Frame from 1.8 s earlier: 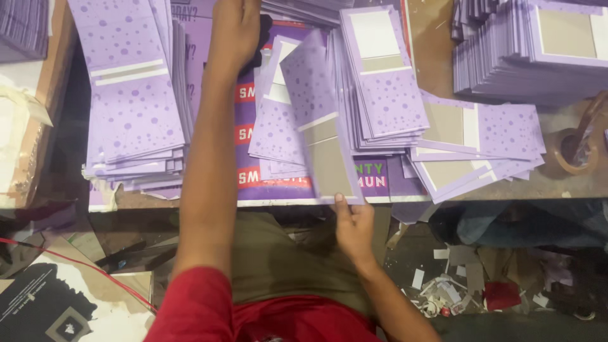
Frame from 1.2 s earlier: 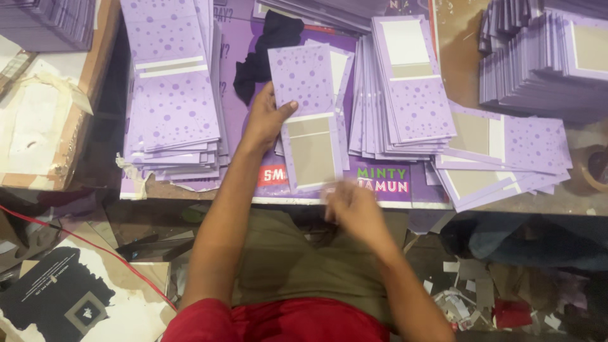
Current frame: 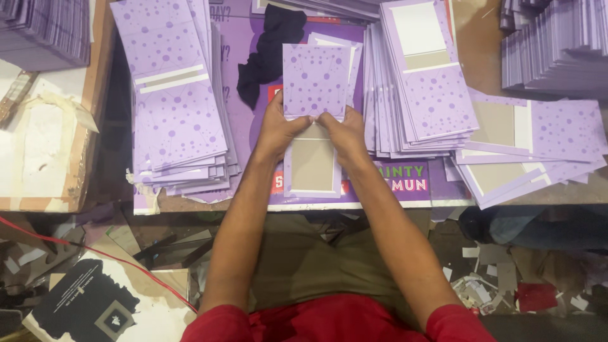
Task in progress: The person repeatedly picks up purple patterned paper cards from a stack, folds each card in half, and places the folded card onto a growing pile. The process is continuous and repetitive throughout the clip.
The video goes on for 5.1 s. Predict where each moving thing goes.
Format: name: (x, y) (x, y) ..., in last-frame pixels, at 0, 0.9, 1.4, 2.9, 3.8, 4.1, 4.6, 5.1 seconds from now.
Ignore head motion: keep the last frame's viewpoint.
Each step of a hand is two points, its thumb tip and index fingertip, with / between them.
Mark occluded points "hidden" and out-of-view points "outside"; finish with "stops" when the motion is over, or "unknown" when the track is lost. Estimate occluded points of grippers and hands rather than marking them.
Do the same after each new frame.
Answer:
purple dotted card with grey panel: (314, 121) (317, 123) (323, 127) (317, 131) (315, 133) (314, 137) (318, 164) (313, 165)
left hand: (311, 119)/(303, 91) (310, 123)/(304, 92) (310, 129)/(306, 90) (300, 126)/(303, 115) (294, 128)/(294, 119) (272, 114)/(284, 108) (306, 135)/(305, 126) (300, 127)/(298, 110)
right hand: (319, 116)/(319, 107) (334, 122)/(327, 112) (323, 122)/(328, 110) (338, 132)/(325, 125) (335, 129)/(324, 125) (333, 132)/(324, 126) (329, 131)/(326, 128) (326, 124)/(327, 108)

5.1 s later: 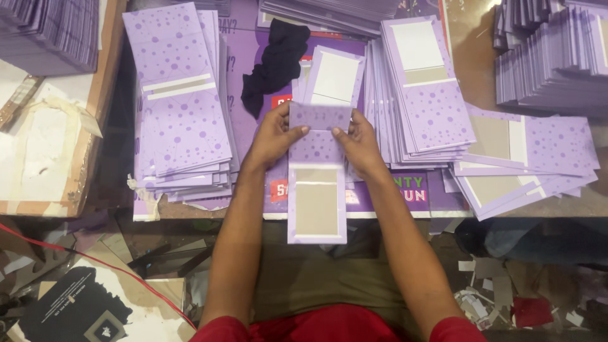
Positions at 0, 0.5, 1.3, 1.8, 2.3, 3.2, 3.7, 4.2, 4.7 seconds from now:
purple dotted card with grey panel: (318, 171) (315, 166) (317, 167) (319, 170) (213, 114) (172, 86) stops
purple dotted card with white panel: (333, 93) (333, 93) (333, 93) (333, 93) (328, 117) (328, 114) (336, 112) (366, 113) (385, 158)
left hand: (308, 133)/(306, 117) (303, 124)/(305, 110) (300, 120)/(307, 114) (305, 133)/(301, 115) (164, 78)/(123, 53) (306, 115)/(291, 108) (317, 118)/(318, 117) (317, 124)/(297, 104) (324, 148)/(296, 124)
right hand: (333, 131)/(334, 115) (333, 131)/(333, 116) (331, 128)/(332, 115) (337, 126)/(342, 112) (302, 145)/(311, 118) (308, 173)/(321, 138) (326, 172)/(336, 142) (373, 165)/(375, 147) (419, 235)/(451, 219)

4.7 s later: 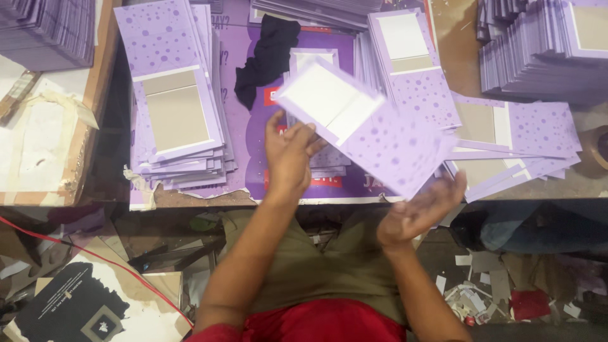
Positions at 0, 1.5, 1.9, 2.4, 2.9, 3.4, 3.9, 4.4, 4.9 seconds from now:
purple dotted card with white panel: (366, 128) (308, 141) (306, 143) (308, 149) (307, 149) (308, 150) (307, 149) (309, 146) (311, 144)
left hand: (311, 128)/(285, 110) (292, 119)/(293, 107) (288, 102)/(285, 87) (291, 112)/(285, 93) (291, 109)/(286, 91) (292, 110)/(288, 93) (303, 111)/(291, 91) (303, 105)/(286, 89) (285, 107)/(279, 91)
right hand: (400, 198)/(427, 179) (320, 119)/(319, 112) (318, 112)/(322, 101) (317, 110)/(318, 97) (306, 110)/(307, 101) (320, 110)/(315, 111) (336, 106)/(321, 96) (322, 105)/(319, 100) (327, 102)/(325, 98)

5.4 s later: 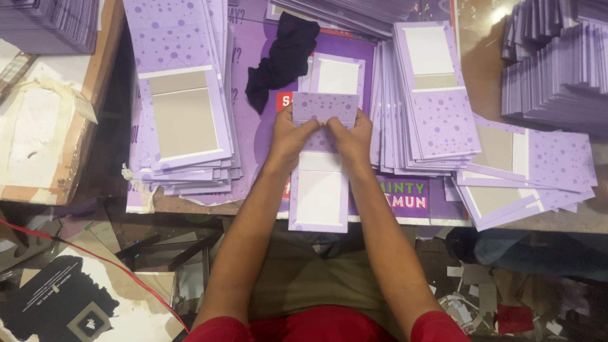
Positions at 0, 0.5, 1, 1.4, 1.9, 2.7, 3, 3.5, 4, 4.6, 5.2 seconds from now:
purple dotted card with white panel: (321, 160) (319, 161) (315, 147) (323, 157) (322, 137) (186, 90) (174, 81) stops
purple dotted card with white panel: (338, 78) (338, 78) (338, 78) (338, 78) (344, 115) (353, 165) (362, 162) (344, 154) (336, 169) outside (323, 172)
left hand: (320, 122)/(317, 106) (309, 118)/(310, 106) (293, 112)/(295, 98) (312, 126)/(314, 117) (294, 107)/(286, 140) (169, 42)/(125, 15) (334, 159)/(300, 127) (317, 155)/(295, 144) (318, 167)/(288, 144) (334, 182)/(345, 168) (313, 140)/(311, 105)
right hand: (329, 120)/(333, 109) (352, 119)/(343, 111) (332, 136)/(332, 116) (340, 131)/(338, 124) (361, 121)/(344, 110) (340, 131)/(334, 128) (343, 177)/(352, 164) (324, 186)/(350, 161) (324, 190)/(350, 162) (343, 207)/(381, 189) (328, 143)/(332, 118)

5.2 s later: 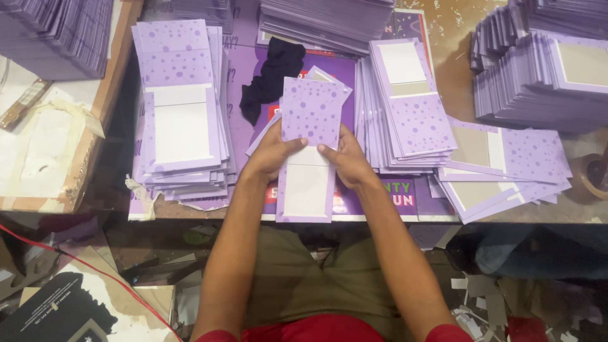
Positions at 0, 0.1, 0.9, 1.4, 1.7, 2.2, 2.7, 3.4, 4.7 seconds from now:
purple dotted card with white panel: (309, 150) (306, 150) (309, 151) (312, 179) (310, 174) (312, 183) (312, 177) (312, 182) (309, 163)
left hand: (306, 143)/(302, 114) (302, 144)/(300, 118) (298, 139)/(299, 127) (302, 140)/(300, 126) (299, 138)/(294, 114) (302, 141)/(297, 122) (292, 141)/(287, 123) (294, 144)/(297, 129) (300, 144)/(296, 129)
right hand: (319, 146)/(322, 124) (316, 145)/(319, 125) (321, 144)/(319, 131) (320, 135)/(320, 126) (320, 138)/(319, 122) (316, 142)/(316, 128) (334, 140)/(331, 122) (336, 142)/(331, 139) (333, 125)/(326, 122)

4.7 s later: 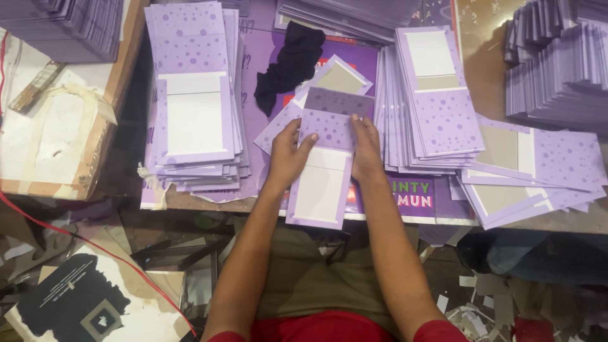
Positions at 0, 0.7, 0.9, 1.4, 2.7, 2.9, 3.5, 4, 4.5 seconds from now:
purple dotted card with white panel: (325, 156) (201, 75) (187, 71) (195, 83) stops
purple dotted card with grey panel and white strip: (325, 84) (329, 111) (332, 112) (328, 112) (330, 145) (325, 143) (323, 139) (329, 124) (333, 121)
left hand: (318, 137)/(314, 120) (161, 61)/(146, 31) (162, 49)/(148, 42) (323, 143)/(305, 111) (318, 119)/(320, 105) (315, 129)/(312, 105) (313, 134)/(309, 109) (323, 130)/(324, 119) (325, 129)/(329, 126)
right hand: (355, 118)/(347, 113) (314, 144)/(318, 132) (311, 149)/(315, 133) (321, 140)/(322, 136) (335, 123)/(338, 101) (336, 130)/(335, 109) (335, 139)/(338, 115) (332, 131)/(331, 124) (355, 128)/(348, 129)

